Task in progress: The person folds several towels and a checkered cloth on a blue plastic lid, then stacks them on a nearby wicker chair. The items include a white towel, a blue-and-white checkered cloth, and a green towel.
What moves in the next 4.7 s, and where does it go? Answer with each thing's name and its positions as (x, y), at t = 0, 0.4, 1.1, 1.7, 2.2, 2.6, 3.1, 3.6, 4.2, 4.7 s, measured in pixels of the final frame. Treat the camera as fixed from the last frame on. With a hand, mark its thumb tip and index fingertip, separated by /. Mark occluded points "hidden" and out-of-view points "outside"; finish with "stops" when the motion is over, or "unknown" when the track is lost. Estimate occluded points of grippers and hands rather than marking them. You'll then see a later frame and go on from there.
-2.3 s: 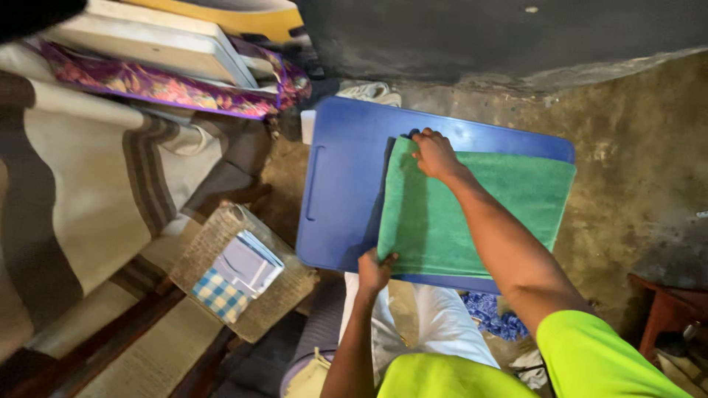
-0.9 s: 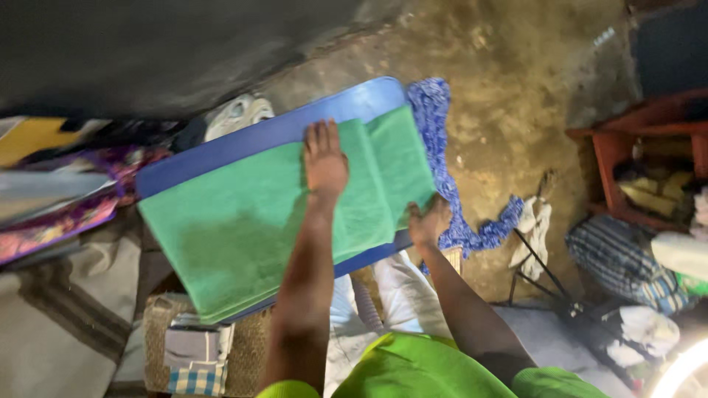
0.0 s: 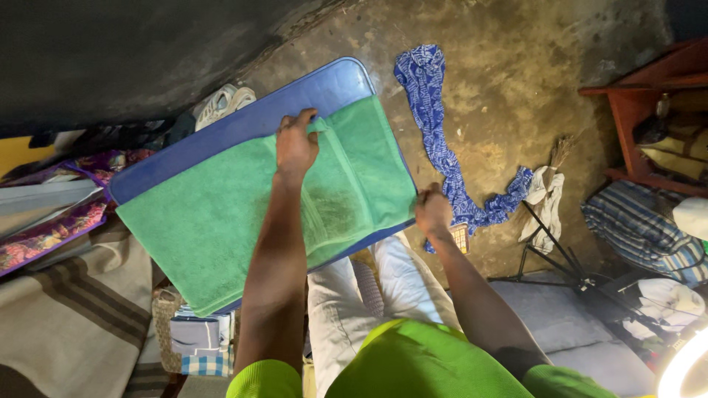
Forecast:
green towel: (265, 205) (267, 209) (267, 210) (267, 209) (321, 193) (469, 266) (273, 223) (274, 199) (237, 209) (301, 188)
left hand: (313, 134)/(313, 113) (313, 168)/(316, 156) (354, 129)/(347, 113) (366, 124)/(360, 100) (380, 99)/(385, 76) (244, 119)/(187, 94) (101, 217)/(114, 198) (119, 245)/(122, 225) (70, 259)/(72, 234) (265, 132)/(268, 117)
right hand: (420, 189)/(426, 189) (341, 208)/(358, 177) (380, 228)/(380, 221) (380, 205)/(404, 197) (436, 214)/(434, 209) (520, 328)/(542, 308) (251, 330)/(257, 312) (223, 319)/(223, 310) (209, 324)/(214, 310) (347, 242)/(350, 231)

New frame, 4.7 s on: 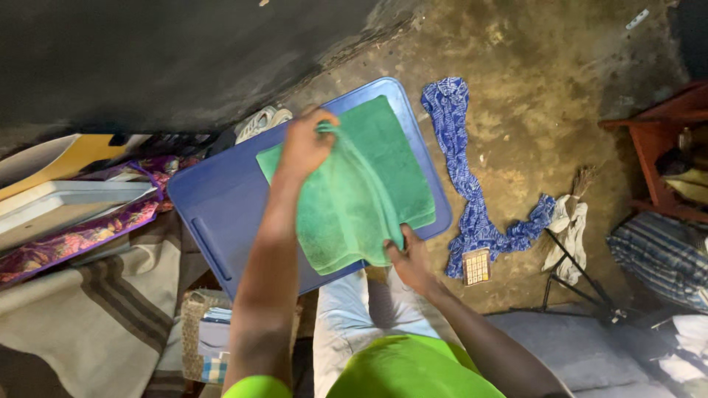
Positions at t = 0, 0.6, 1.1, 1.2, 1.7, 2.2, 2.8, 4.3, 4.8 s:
green towel: (352, 188) (350, 154) (312, 187) (294, 199) (232, 243) (205, 258) (281, 215) outside outside
left hand: (328, 135)/(333, 122) (357, 130)/(344, 107) (326, 243)/(304, 246) (328, 244)/(310, 247) (301, 257)/(294, 257) (317, 261)/(296, 253) (342, 239)/(320, 238) outside outside
right hand: (387, 242)/(390, 233) (427, 200)/(437, 191) (292, 193)/(300, 178) (274, 191)/(289, 173) (266, 192)/(271, 173) (280, 180)/(280, 172) (346, 190)/(359, 173) (206, 339)/(212, 336) (256, 397)/(252, 391)

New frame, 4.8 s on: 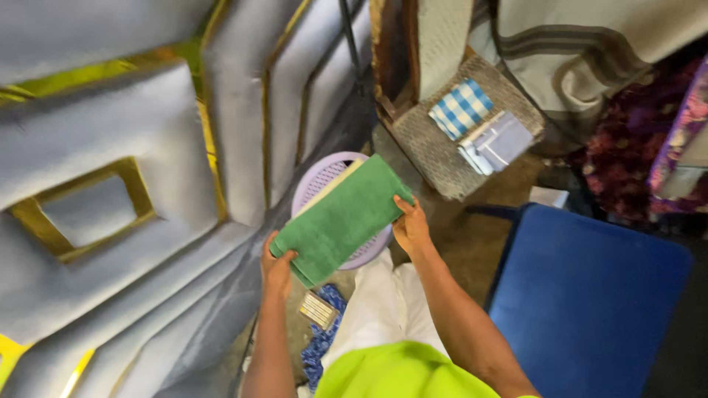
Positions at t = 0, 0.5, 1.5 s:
green towel: (341, 219) (372, 227) (344, 294)
left hand: (297, 254)/(281, 231) (335, 266)/(305, 255) (495, 363)/(499, 350)
right hand: (398, 197)/(400, 189) (416, 224)/(432, 217) outside

